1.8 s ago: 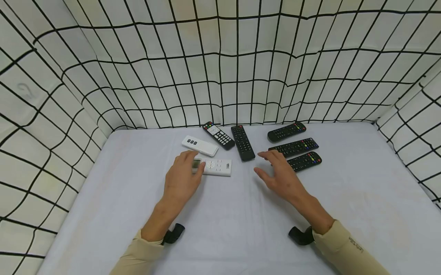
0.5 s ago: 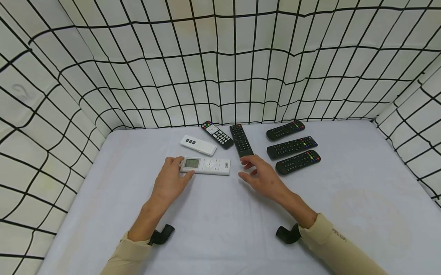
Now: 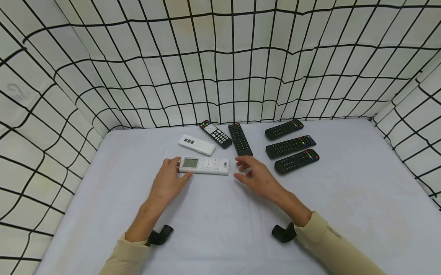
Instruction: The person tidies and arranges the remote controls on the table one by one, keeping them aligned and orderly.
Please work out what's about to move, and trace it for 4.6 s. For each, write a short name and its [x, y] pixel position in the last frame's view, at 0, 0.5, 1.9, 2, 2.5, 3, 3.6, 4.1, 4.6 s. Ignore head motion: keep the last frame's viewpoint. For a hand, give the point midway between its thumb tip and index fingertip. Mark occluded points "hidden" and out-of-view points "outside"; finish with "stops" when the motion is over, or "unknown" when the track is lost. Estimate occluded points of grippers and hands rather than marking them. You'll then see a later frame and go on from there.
white remote with display screen: [204, 165] [204, 165] [205, 166] [205, 167] [200, 166] [195, 165] [192, 167] [188, 169] [184, 169]
left hand: [178, 166] [178, 166] [177, 167] [177, 166] [174, 161] [169, 157] [166, 156] [165, 156] [161, 155]
right hand: [227, 167] [221, 167] [217, 168] [216, 169] [211, 172] [205, 174] [202, 178] [196, 181] [190, 181]

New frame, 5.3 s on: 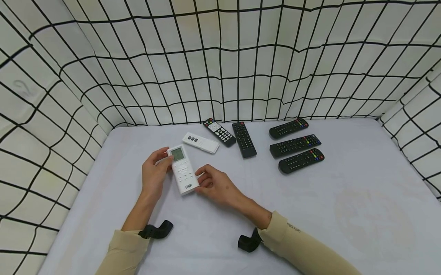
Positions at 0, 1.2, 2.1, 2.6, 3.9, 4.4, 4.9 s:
white remote with display screen: [183, 169] [177, 171] [175, 172] [171, 171] [159, 170] [157, 170] [155, 169]
left hand: [163, 152] [161, 152] [161, 153] [160, 153] [151, 151] stops
right hand: [188, 182] [179, 185] [175, 184] [171, 183] [158, 181] [156, 180] [153, 178]

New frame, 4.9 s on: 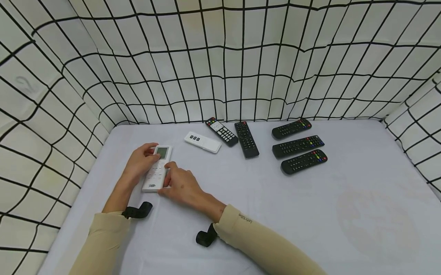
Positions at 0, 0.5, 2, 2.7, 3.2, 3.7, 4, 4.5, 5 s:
left hand: [151, 149] [149, 150] [152, 144] [176, 142] [180, 142] stops
right hand: [155, 177] [152, 178] [167, 169] [196, 153] [203, 150] [206, 149] stops

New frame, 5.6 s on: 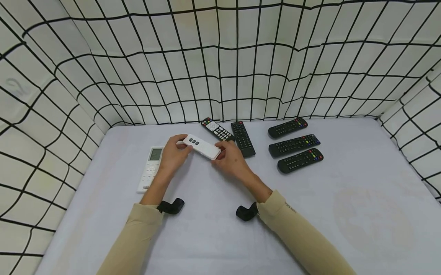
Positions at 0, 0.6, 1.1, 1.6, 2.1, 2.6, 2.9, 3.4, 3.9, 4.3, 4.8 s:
small white remote with three dark buttons: [202, 147] [201, 149] [200, 151] [197, 154] [194, 157] [191, 160] [189, 161] [186, 164] [181, 167] stops
left hand: [181, 141] [182, 140] [181, 140] [181, 142] [179, 144] [178, 146] [176, 147] [174, 150] [172, 152] stops
right hand: [205, 154] [202, 159] [200, 161] [196, 164] [192, 168] [188, 171] [187, 173] [184, 176] [179, 179] [177, 181] [175, 181]

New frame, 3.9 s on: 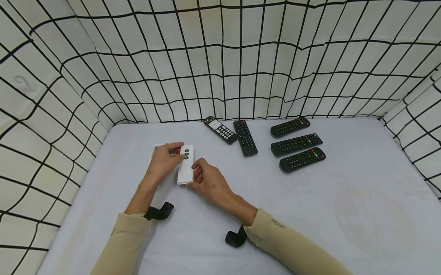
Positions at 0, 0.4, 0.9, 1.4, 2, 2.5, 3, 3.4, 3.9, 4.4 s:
left hand: [175, 150] [174, 151] [173, 152] [172, 153] [171, 153] [173, 149] [183, 141] [192, 139] [197, 137] [202, 135]
right hand: [182, 177] [180, 179] [178, 179] [177, 180] [177, 180] [181, 173] [197, 160] [211, 150] [217, 145] [220, 142]

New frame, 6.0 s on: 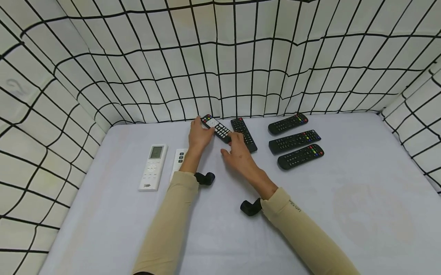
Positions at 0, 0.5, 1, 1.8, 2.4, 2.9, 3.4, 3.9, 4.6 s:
black remote with white buttons: [218, 128] [218, 129] [220, 131] [222, 133] [224, 136] [225, 139] [226, 141] [223, 145] [218, 153]
left hand: [198, 122] [199, 124] [202, 126] [204, 128] [204, 130] [206, 132] [208, 133] [206, 134] [204, 137]
right hand: [217, 141] [219, 140] [223, 140] [226, 139] [226, 141] [225, 150] [225, 152] [221, 157] [215, 164]

